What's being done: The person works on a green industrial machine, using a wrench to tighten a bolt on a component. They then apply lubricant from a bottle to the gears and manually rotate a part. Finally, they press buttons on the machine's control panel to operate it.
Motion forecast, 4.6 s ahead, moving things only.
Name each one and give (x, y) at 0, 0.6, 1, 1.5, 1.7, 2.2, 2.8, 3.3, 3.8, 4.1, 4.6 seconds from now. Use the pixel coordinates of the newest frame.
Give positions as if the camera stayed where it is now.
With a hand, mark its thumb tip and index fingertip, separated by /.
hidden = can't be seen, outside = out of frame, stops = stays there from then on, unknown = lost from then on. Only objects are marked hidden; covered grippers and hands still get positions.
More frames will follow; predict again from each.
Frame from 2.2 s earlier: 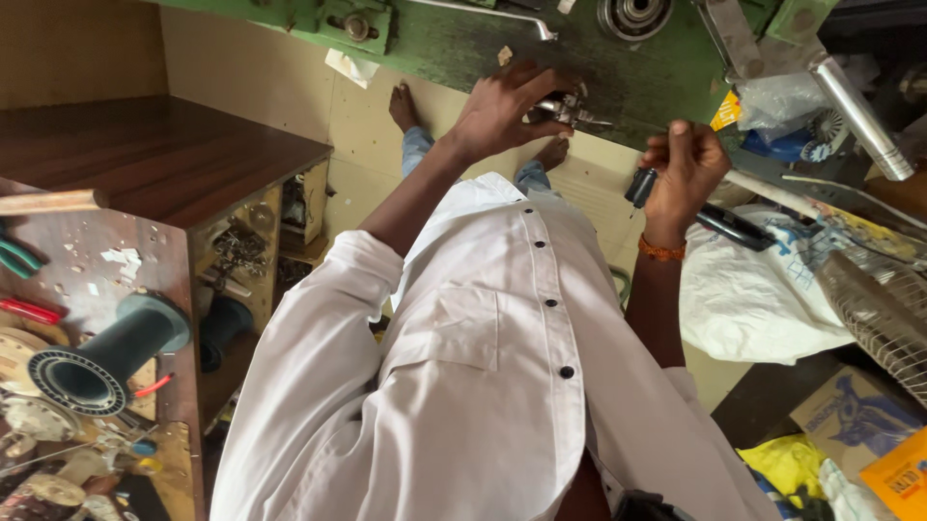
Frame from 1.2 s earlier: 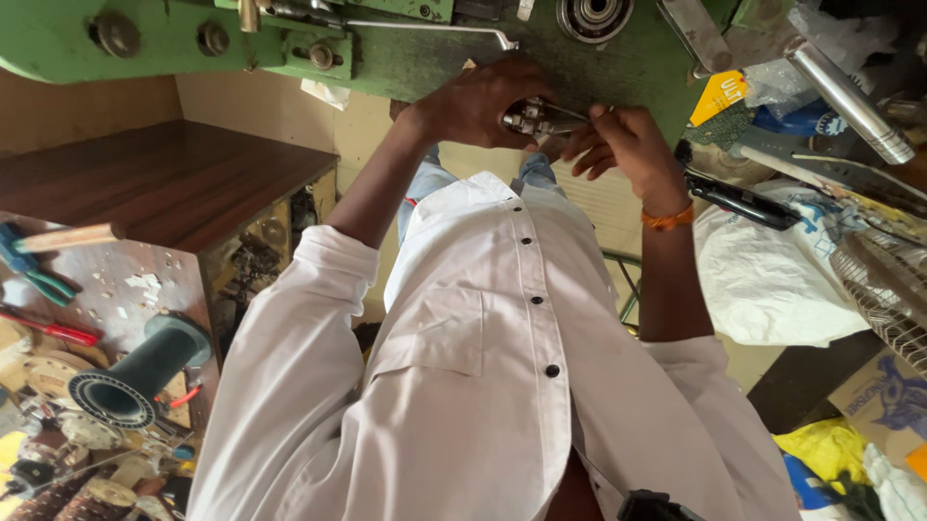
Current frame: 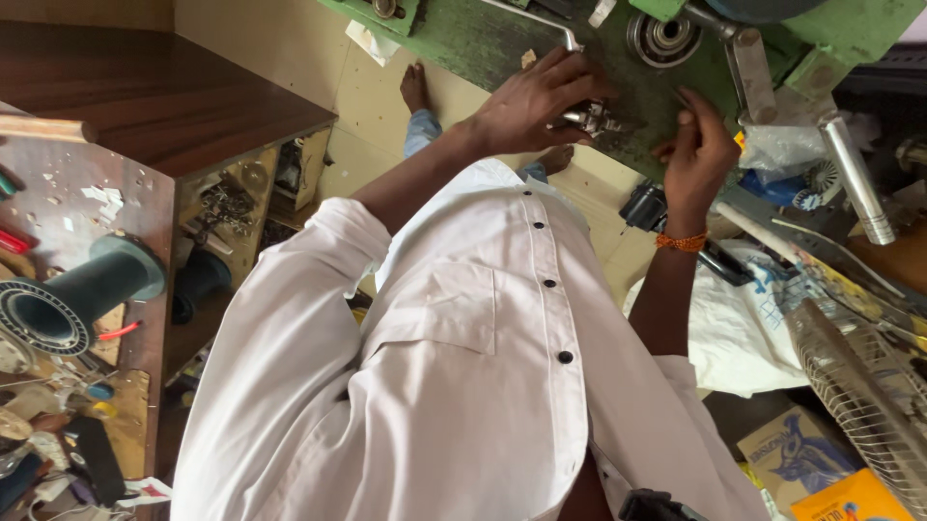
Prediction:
steel spindle tool assembly: (594, 119) (610, 115) (613, 116) (609, 112) (594, 107) (597, 102) (602, 94) stops
tiny metal bit: hidden hidden hidden (663, 120) (666, 107) (626, 128) (634, 142) (639, 159) (627, 142) (613, 161) (585, 153)
left hand: (585, 143)/(614, 89) (590, 127)/(627, 100) (613, 125)/(628, 77) (604, 125)/(620, 90) (589, 111)/(607, 74) (621, 142)/(628, 111) (618, 143)/(640, 133) (633, 169)/(640, 148) (623, 141)/(626, 125) (606, 166)/(611, 149) (579, 165)/(589, 137)
right hand: (687, 110)/(683, 87) (640, 138)/(671, 114) (623, 124)/(631, 104) (669, 119)/(666, 99) (674, 115)/(665, 96) (635, 131)/(639, 125) (628, 145)/(640, 143) (635, 151)/(652, 141) (624, 145)/(630, 145) (608, 161)/(621, 161) (588, 159)/(598, 158)

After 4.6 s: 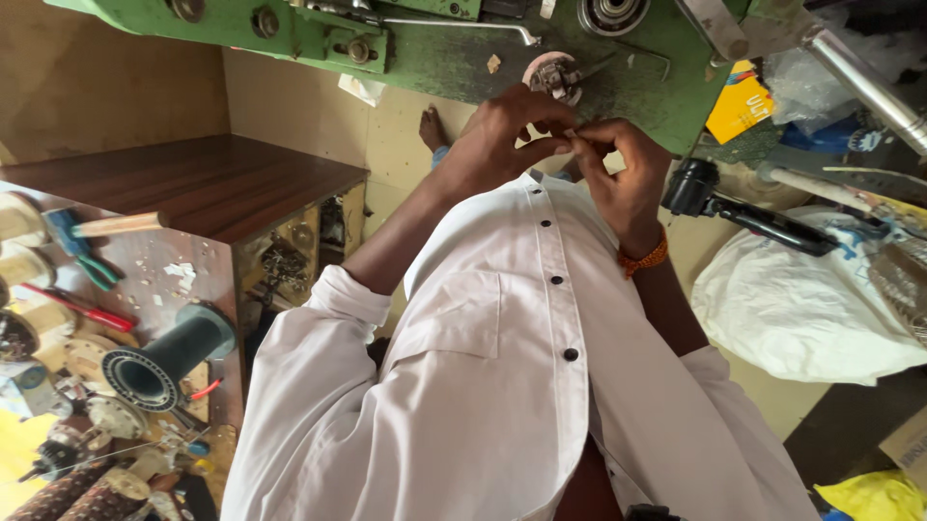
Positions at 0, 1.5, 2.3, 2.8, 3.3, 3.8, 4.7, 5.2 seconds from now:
tiny metal bit: (571, 135) hidden (556, 110) (572, 120) (601, 125) hidden hidden hidden
left hand: (566, 146)/(570, 118) (530, 127)/(523, 113) (550, 117)/(546, 109) (558, 123)/(564, 107) (551, 86)/(586, 76) (575, 89)/(568, 55) (572, 99)/(574, 64) (570, 105)/(575, 68)
right hand: (576, 140)/(586, 136) (600, 61)/(601, 61) (582, 124)/(585, 95) (583, 115)/(590, 116) (602, 126)/(609, 127) (574, 92)/(587, 90) (606, 78)/(598, 77) (597, 81)/(593, 99)

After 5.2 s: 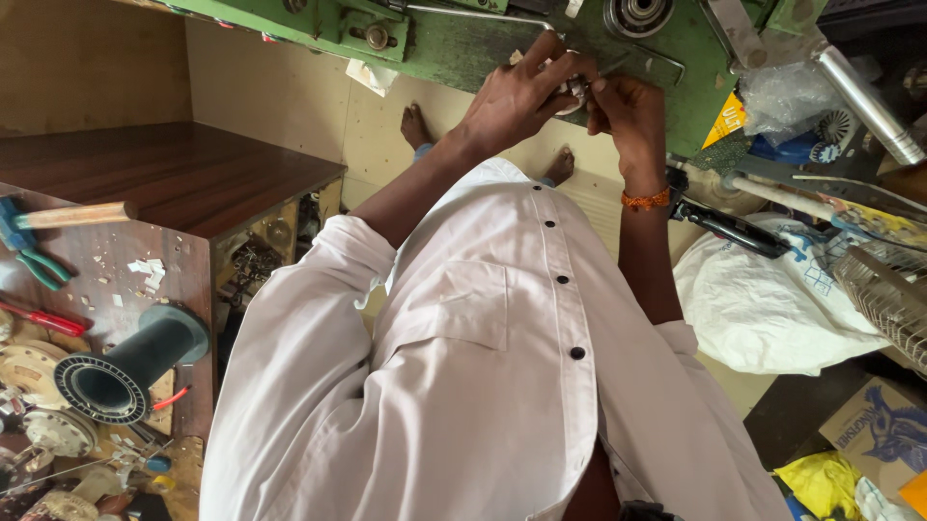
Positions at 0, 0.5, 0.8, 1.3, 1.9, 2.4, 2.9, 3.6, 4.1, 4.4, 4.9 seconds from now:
steel spindle tool assembly: (577, 87) (574, 86) (564, 100) (568, 92) (571, 92) (567, 83) (560, 80) (558, 62) (558, 62) (558, 62) (560, 79)
tiny metal bit: hidden hidden hidden hidden hidden hidden (635, 89) (618, 111) (604, 104) (595, 105) (569, 110)
left hand: (576, 101)/(585, 64) (577, 100)/(583, 63) (559, 111)/(578, 86) (558, 102)/(583, 84) (566, 108)/(589, 79) (570, 94)/(578, 62) (566, 95)/(571, 61) (605, 120)/(620, 82) (600, 101)/(596, 85) (589, 99)/(594, 95) (566, 104)/(577, 67)
right hand: (597, 81)/(592, 98) (592, 89)/(587, 88) (692, 53)/(679, 73) (593, 73)/(588, 71) (598, 78)/(595, 56) (668, 42)/(666, 40) (638, 94)/(633, 60) (617, 111)/(707, 42) (603, 108)/(617, 82) (597, 103)/(606, 94) (564, 111)/(575, 109)

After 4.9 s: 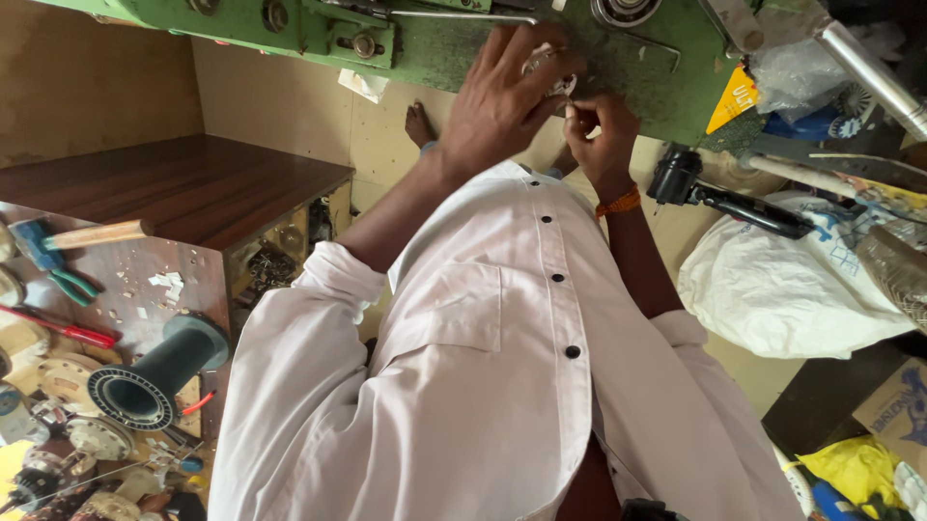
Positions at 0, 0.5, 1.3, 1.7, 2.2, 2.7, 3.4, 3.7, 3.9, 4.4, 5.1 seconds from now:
steel spindle tool assembly: (556, 75) (558, 80) (556, 73) (553, 74) hidden hidden hidden hidden (541, 70) (534, 87) (548, 72)
L-shaped Allen key: (656, 43) (656, 43) (656, 43) (656, 43) (650, 44) (610, 73) (563, 109) (558, 105) (564, 90) (578, 46) (578, 46)
left hand: (564, 100)/(572, 63) (555, 94)/(565, 67) (557, 93)/(562, 72) (559, 94)/(563, 70) (587, 71)/(582, 15) (574, 44)/(574, 24) (569, 41)/(562, 26) (569, 38)/(570, 19) (560, 94)/(542, 11) (532, 92)/(551, 57) (551, 96)/(551, 54)
right hand: (565, 106)/(575, 103) (557, 95)/(572, 99) (565, 96)/(572, 94) (566, 96)/(573, 91) (661, 65)/(686, 34) (636, 89)/(642, 81) (570, 118)/(567, 113) (556, 111)/(553, 101) (604, 109)/(605, 96) (569, 96)/(572, 66) (579, 87)/(578, 66)

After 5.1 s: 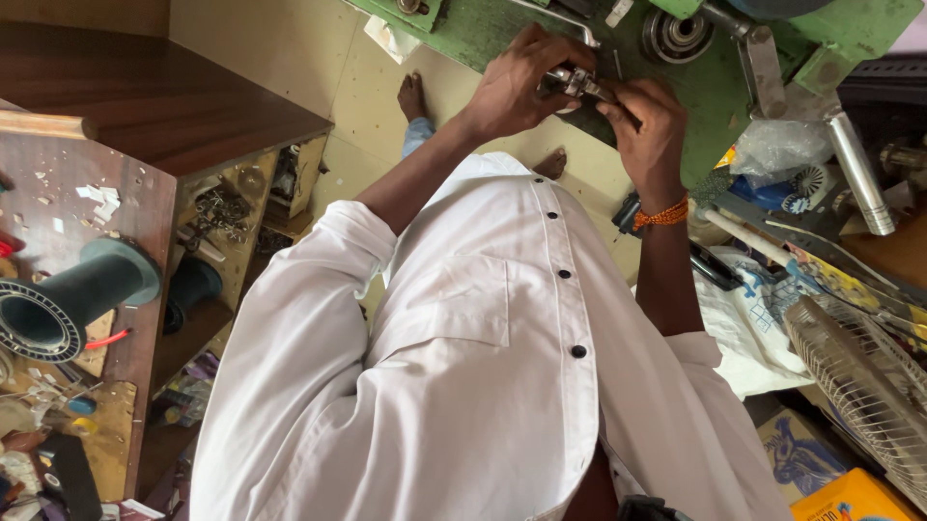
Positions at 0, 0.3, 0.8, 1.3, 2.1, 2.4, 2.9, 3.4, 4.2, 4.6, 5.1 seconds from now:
steel spindle tool assembly: (577, 82) (579, 83) (572, 83) (553, 86) (555, 81) (554, 82) (557, 82) (555, 80) (562, 79) stops
L-shaped Allen key: (617, 65) (627, 97) (641, 143) (597, 109) (598, 106) (600, 102) (595, 103) (599, 99) (596, 116) (595, 109) (603, 112)
left hand: (574, 107)/(585, 66) (578, 111)/(593, 67) (570, 111)/(585, 68) (551, 110)/(569, 70) (551, 106)/(570, 66) (551, 107)/(573, 68) (554, 105)/(574, 67) stops
right hand: (602, 106)/(607, 85) (638, 111)/(657, 72) (671, 135)/(673, 132) (605, 123)/(616, 114) (603, 137)/(607, 111) (626, 93)/(607, 116) (611, 125)/(616, 106) (611, 110)/(621, 104) (610, 129)/(615, 115) (611, 124)/(615, 113) (601, 139)/(613, 114)

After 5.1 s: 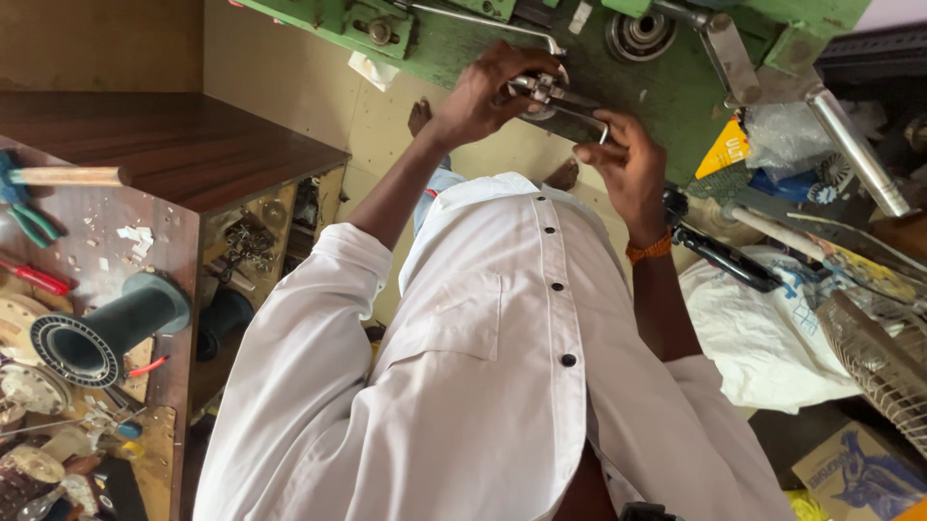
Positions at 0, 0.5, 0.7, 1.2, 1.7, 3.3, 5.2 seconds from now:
steel spindle tool assembly: (542, 88) (542, 90) (550, 90) (568, 88) (557, 53) hidden outside
L-shaped Allen key: (584, 117) (581, 113) (587, 116) (651, 113) hidden hidden hidden
left hand: (537, 111)/(552, 72) (541, 112)/(556, 69) (547, 114)/(560, 71) (566, 113)/(573, 57) (580, 72)/(566, 17) outside outside
right hand: (586, 143)/(598, 118) (616, 99)/(595, 133) (623, 97)/(607, 138) (687, 106)/(655, 123) (653, 95)/(625, 66) outside outside

